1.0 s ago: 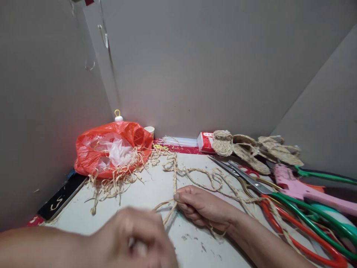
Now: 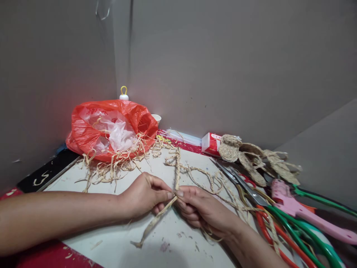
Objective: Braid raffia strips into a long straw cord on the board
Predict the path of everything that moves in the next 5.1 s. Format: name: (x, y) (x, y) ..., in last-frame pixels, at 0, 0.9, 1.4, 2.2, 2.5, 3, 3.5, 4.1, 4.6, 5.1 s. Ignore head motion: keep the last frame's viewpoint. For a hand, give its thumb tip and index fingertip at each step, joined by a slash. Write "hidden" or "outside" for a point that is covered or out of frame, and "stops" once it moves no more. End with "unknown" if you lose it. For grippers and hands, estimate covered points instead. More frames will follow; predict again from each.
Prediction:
left hand: (178, 195)/(175, 199) (171, 194)/(174, 203) (167, 196)/(165, 203) (165, 202)/(168, 202) (167, 210)/(171, 204) (171, 194)/(169, 202) (166, 199)/(168, 212) (175, 199)/(168, 206) (171, 202)/(167, 210) (173, 197)/(159, 204)
right hand: (176, 191)/(187, 205) (172, 191)/(184, 208) (168, 193)/(173, 209) (167, 194)/(181, 211) (167, 193)/(179, 212) (168, 193)/(172, 208) (167, 198)/(170, 211) (167, 200)/(170, 212) (174, 201)/(184, 217) (168, 213)/(175, 230)

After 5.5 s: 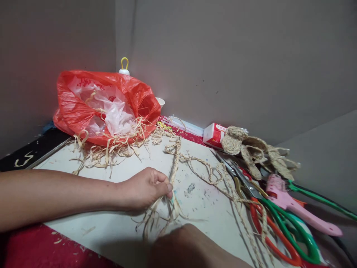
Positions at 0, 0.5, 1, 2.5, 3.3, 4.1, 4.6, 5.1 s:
braided raffia cord: (173, 175) (173, 171) (174, 172) (166, 165) (174, 176) (166, 168) (172, 159) (179, 167)
left hand: (177, 188)/(170, 201) (180, 193)/(173, 203) (175, 194)/(168, 200) (159, 173)/(153, 179) (124, 170)/(109, 171) (177, 139)/(175, 135) (182, 133)/(177, 133) (184, 126)/(179, 131)
right hand: (158, 245)/(171, 262) (169, 180)/(169, 196) (169, 183)/(177, 201) (164, 169)/(176, 184) (169, 186)/(181, 204) (164, 186)/(177, 205) (171, 178)/(180, 191) (168, 182)/(180, 197)

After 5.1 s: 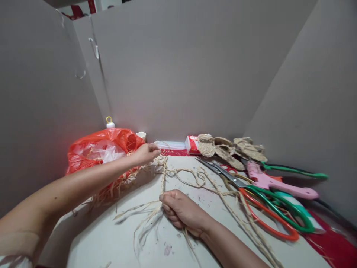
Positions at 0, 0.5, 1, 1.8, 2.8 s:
left hand: (160, 152)/(160, 156) (125, 166)/(116, 166) (109, 153)/(101, 155) (112, 168)/(108, 170) (107, 153)/(109, 160)

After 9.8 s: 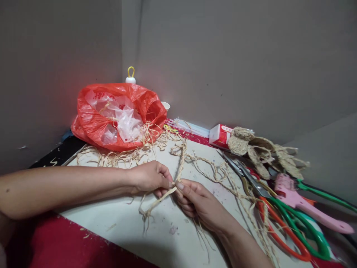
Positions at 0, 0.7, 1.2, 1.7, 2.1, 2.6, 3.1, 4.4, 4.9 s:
left hand: (174, 188)/(173, 185) (173, 189)/(172, 185) (174, 187)/(177, 183) (176, 177)/(183, 169) (168, 185)/(170, 193) (180, 187)/(175, 195) (176, 190)/(171, 192) (181, 189)/(173, 193) (179, 191)/(174, 195)
right hand: (177, 182)/(184, 200) (172, 180)/(174, 198) (176, 179)/(182, 195) (176, 180)/(180, 193) (175, 183)/(177, 196) (173, 186)/(175, 199) (176, 191)/(177, 204) (182, 205)/(179, 218) (173, 184)/(179, 201)

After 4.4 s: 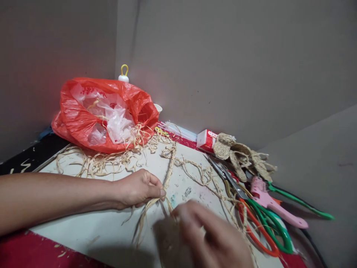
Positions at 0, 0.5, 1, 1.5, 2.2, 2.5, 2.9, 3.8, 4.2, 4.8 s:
left hand: (172, 195)/(163, 199) (169, 197)/(164, 202) (162, 194)/(161, 206) (160, 202)/(162, 211) (161, 189)/(163, 190) (160, 195)/(160, 205) (162, 194)/(159, 203) (165, 196)/(161, 209) (169, 195)/(164, 203) (170, 194)/(165, 203)
right hand: (172, 213)/(168, 227) (163, 189)/(169, 208) (165, 189)/(171, 208) (160, 190)/(169, 210) (161, 191)/(162, 204) (162, 193)/(163, 205) (164, 195)/(165, 208) (161, 199)/(161, 217) (154, 208)/(152, 214) (179, 212)/(183, 236)

